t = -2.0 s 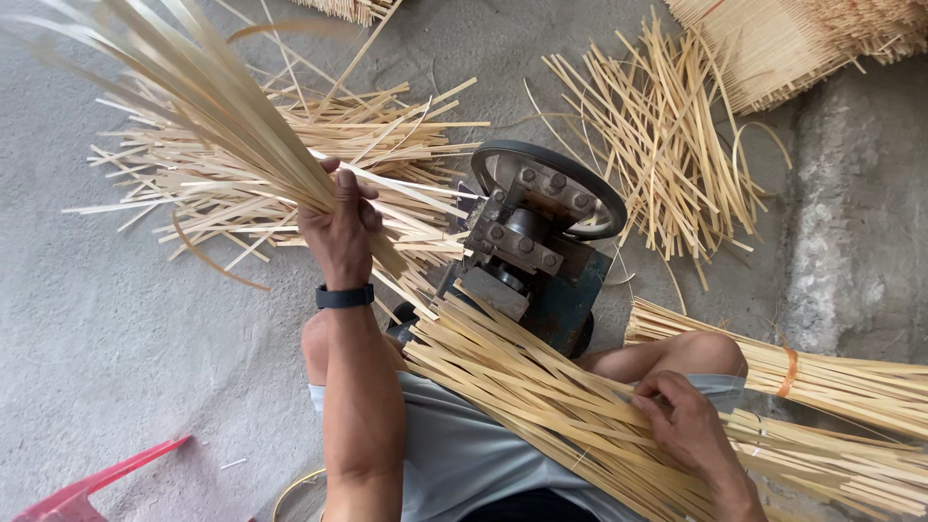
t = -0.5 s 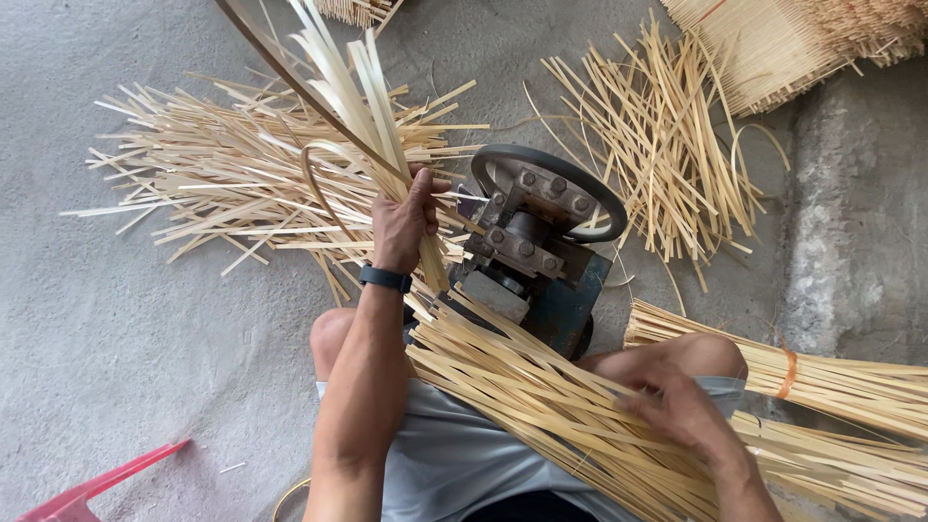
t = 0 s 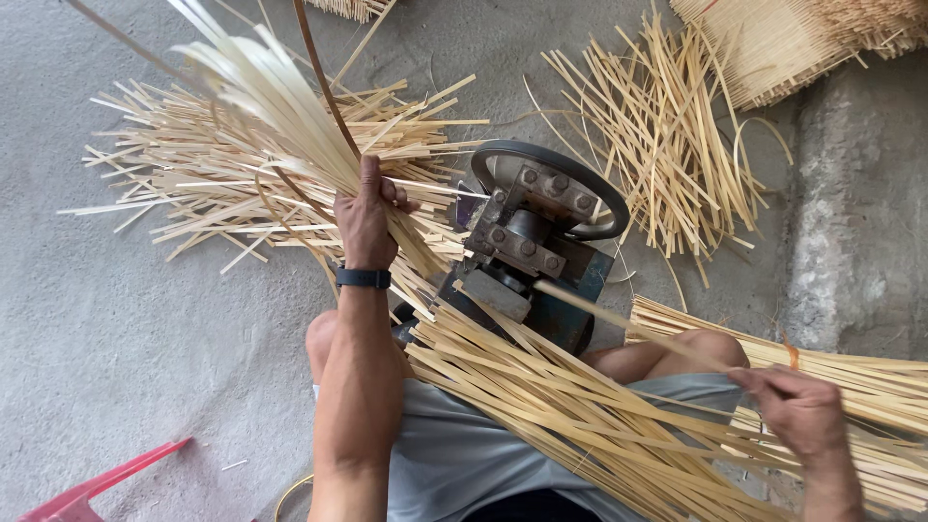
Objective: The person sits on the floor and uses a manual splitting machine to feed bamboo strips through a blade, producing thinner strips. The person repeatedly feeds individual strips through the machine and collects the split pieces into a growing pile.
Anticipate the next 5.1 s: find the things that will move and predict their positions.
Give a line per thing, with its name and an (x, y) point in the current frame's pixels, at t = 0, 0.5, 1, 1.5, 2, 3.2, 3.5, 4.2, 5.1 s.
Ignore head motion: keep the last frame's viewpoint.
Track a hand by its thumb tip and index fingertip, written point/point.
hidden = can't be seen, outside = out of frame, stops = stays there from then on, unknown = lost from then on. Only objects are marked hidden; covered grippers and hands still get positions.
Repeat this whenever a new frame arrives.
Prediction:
bunch of thin curling bamboo strips: (312, 133) (339, 146) (343, 147) (333, 140) (333, 134) (337, 137) (353, 138) (358, 134) (362, 140)
single bamboo strip: (645, 332) (636, 303) hidden hidden hidden hidden hidden hidden hidden
single bamboo strip: hidden hidden (638, 367) (623, 303) hidden hidden hidden hidden hidden
left hand: (368, 160)/(384, 171) (388, 162)/(395, 179) (391, 164)/(397, 172) (383, 160)/(390, 183) (411, 172)/(401, 176) (401, 173)/(397, 178) (418, 173)/(411, 183) (414, 172)/(415, 171) (410, 171)/(411, 174)
right hand: (736, 376)/(737, 375) (619, 349)/(632, 328) (672, 372)/(667, 375) (654, 327)/(663, 319) (650, 395)/(653, 384) (645, 346)/(651, 332) (614, 395)/(618, 382) (657, 330)/(664, 316) (711, 392)/(713, 382)

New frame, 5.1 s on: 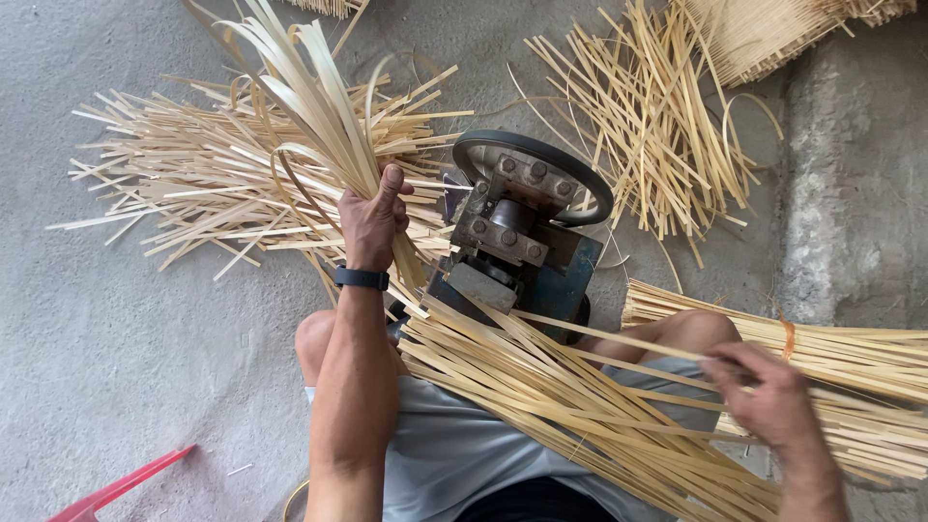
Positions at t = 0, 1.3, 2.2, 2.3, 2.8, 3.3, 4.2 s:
bunch of thin curling bamboo strips: (342, 138) (343, 141) (349, 139) (347, 139) (356, 138) (385, 138) (281, 167)
single bamboo strip: hidden hidden (629, 354) (658, 349) (611, 285) hidden hidden
left hand: (393, 166)/(394, 170) (397, 169)/(398, 171) (405, 172)/(399, 169) (404, 171)/(399, 168) (420, 176)/(411, 175) (443, 193)/(422, 185) (360, 194)/(342, 188)
right hand: (706, 372)/(709, 361) (769, 350)/(780, 351) (652, 370)/(655, 359) (701, 369)/(704, 358) (642, 318)/(648, 307) (601, 388)/(604, 380) (670, 373)/(669, 364)

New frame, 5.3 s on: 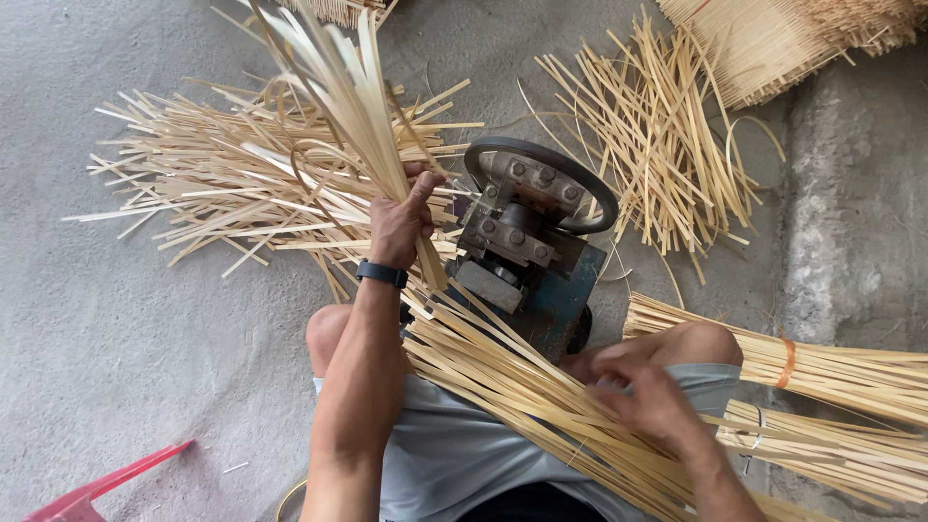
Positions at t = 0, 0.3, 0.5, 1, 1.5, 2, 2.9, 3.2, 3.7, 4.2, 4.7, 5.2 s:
bunch of thin curling bamboo strips: (374, 145) (378, 157) (355, 157) (341, 144) (374, 147) (363, 145) (350, 153) (370, 153) (369, 151) (375, 152) (384, 152) (385, 163)
single bamboo strip: hidden hidden hidden (687, 319) (613, 296) hidden hidden hidden hidden hidden hidden hidden
single bamboo strip: hidden hidden hidden hidden hidden (578, 363) (651, 312) (621, 297) hidden hidden hidden hidden
single bamboo strip: hidden hidden hidden hidden hidden hidden hidden hidden (658, 351) (627, 299) hidden hidden
single bamboo strip: hidden hidden hidden hidden hidden hidden hidden hidden hidden hidden (599, 372) (675, 317)
left hand: (427, 174)/(427, 168) (424, 174)/(420, 171) (394, 167)/(401, 175) (379, 168)/(390, 172) (423, 179)/(421, 174) (404, 169)/(412, 176) (404, 174)/(403, 176) (422, 181)/(419, 181) (410, 172)/(416, 177) (432, 185)/(421, 181) (433, 177)/(433, 177) (427, 174)/(430, 181)
right hand: (593, 395)/(601, 369) (590, 404)/(596, 380) (606, 397)/(606, 386) (750, 341)/(756, 336) (663, 331)/(679, 312) (621, 390)/(622, 386) (691, 327)/(700, 326) (616, 340)/(619, 335) (710, 366)/(710, 358) (624, 340)/(633, 320) (608, 382)/(608, 372) (716, 343)/(721, 338)

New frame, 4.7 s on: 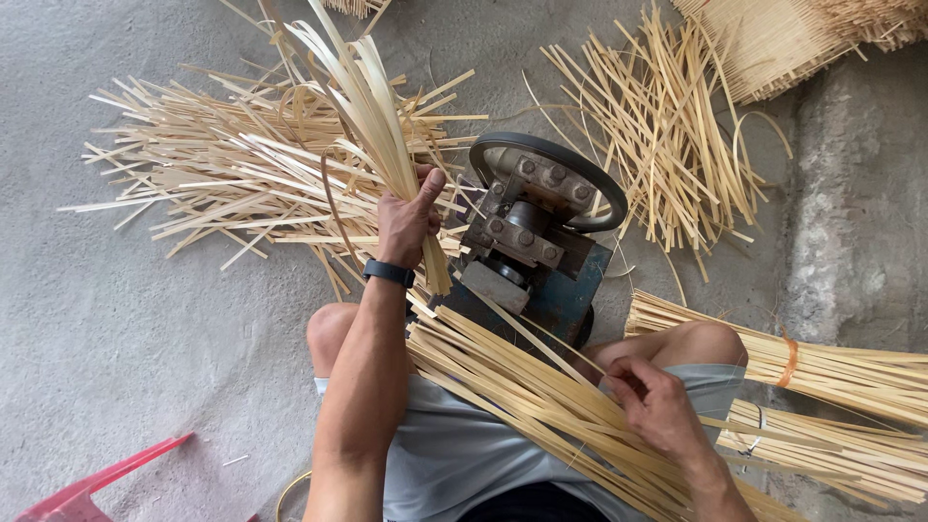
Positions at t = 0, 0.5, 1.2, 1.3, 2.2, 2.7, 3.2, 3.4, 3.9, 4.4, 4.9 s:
bunch of thin curling bamboo strips: (386, 145) (387, 156) (376, 147) (383, 141) (264, 149) (44, 165) (222, 16) outside (703, 136) stops
loose bundle of flat bamboo strips: (580, 415) (580, 415) (581, 416) (584, 420) (644, 395) (648, 392) (627, 389) (629, 393) (641, 402) (614, 401) (611, 404)
handful of pale split bamboo strips: hidden hidden hidden hidden (357, 200) (357, 200) (357, 200) (357, 200) (357, 200) (357, 200) (317, 161)
single bamboo strip: (602, 371) (679, 317) hidden hidden hidden hidden hidden hidden hidden hidden hidden
left hand: (437, 172)/(436, 172) (431, 169)/(434, 176) (444, 179)/(420, 167) (446, 183)/(417, 173) (337, 190)/(292, 156) (131, 208)/outside (272, 80)/outside outside (721, 70)/outside (388, 199)/(344, 231) (361, 179)/(345, 197)
right hand: (611, 381)/(611, 371) (721, 343)/(726, 339) (563, 469)/(565, 368) (572, 462)/(564, 373) (611, 361)/(609, 355) (609, 364)/(621, 358) (583, 369)/(596, 344) (576, 374)/(590, 348) (577, 381)/(590, 356) (605, 396)/(620, 371) (621, 407)/(635, 388)

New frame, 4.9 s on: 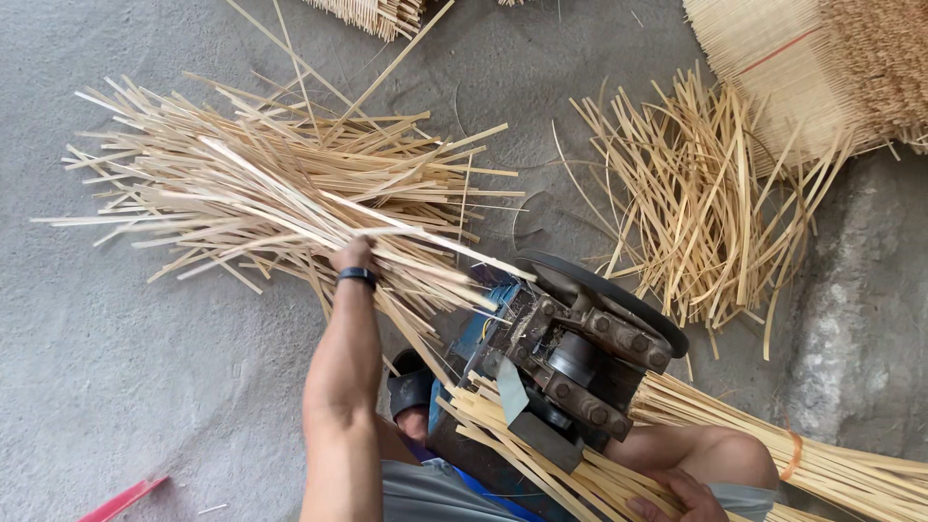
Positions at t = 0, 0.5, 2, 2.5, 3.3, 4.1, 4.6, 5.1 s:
loose bundle of flat bamboo strips: (616, 493) (616, 486) outside outside outside stops
handful of pale split bamboo strips: (341, 232) (277, 217) (300, 178) stops
left hand: (375, 224)/(356, 238) (318, 219)/(312, 212) (230, 514)/(243, 507) (270, 498)/(281, 490) (237, 501)/(234, 483) (424, 362)/(419, 343) (412, 361)/(413, 348) (418, 354)/(419, 340)
right hand: (627, 496)/(640, 472) (626, 486)/(637, 469) (602, 454)/(618, 432) (597, 457)/(610, 431) (628, 446)/(633, 434) (648, 423)/(655, 405) (635, 446)/(634, 438) (710, 441)/(717, 437)

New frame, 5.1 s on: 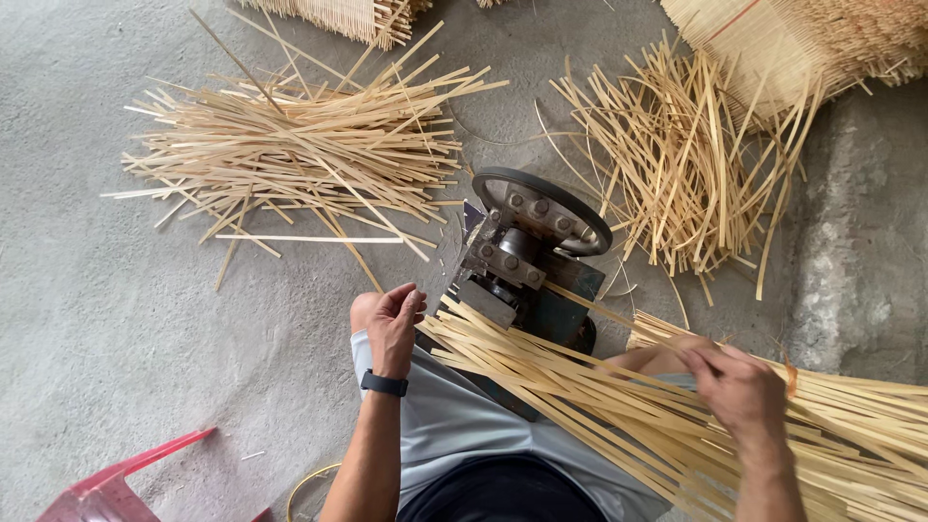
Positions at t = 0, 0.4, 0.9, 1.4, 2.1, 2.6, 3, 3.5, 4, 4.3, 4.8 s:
single bamboo strip: (652, 334) (595, 300) hidden hidden hidden hidden hidden hidden hidden hidden hidden
single bamboo strip: hidden hidden (623, 362) (608, 315) hidden hidden hidden hidden hidden hidden hidden
single bamboo strip: hidden hidden hidden hidden hidden hidden (647, 377) (629, 330) hidden hidden hidden
left hand: (413, 294)/(415, 285) (416, 285)/(418, 277) (415, 284)/(416, 276) (433, 221)/(425, 210) (430, 226)/(432, 223) (422, 259)/(423, 254) (419, 264)/(420, 260) (433, 243)/(430, 237) (440, 212)/(420, 215) (438, 223)/(428, 223) (429, 228)/(427, 226)
right hand: (684, 357)/(693, 355) (604, 339)/(614, 322) (647, 379)/(648, 370) (625, 335)/(632, 322) (600, 381)/(604, 369) (615, 397)/(623, 380) (633, 380)/(636, 362) (569, 310)/(578, 304) (595, 359)/(603, 349) (609, 376)/(611, 371) (683, 361)/(694, 358)

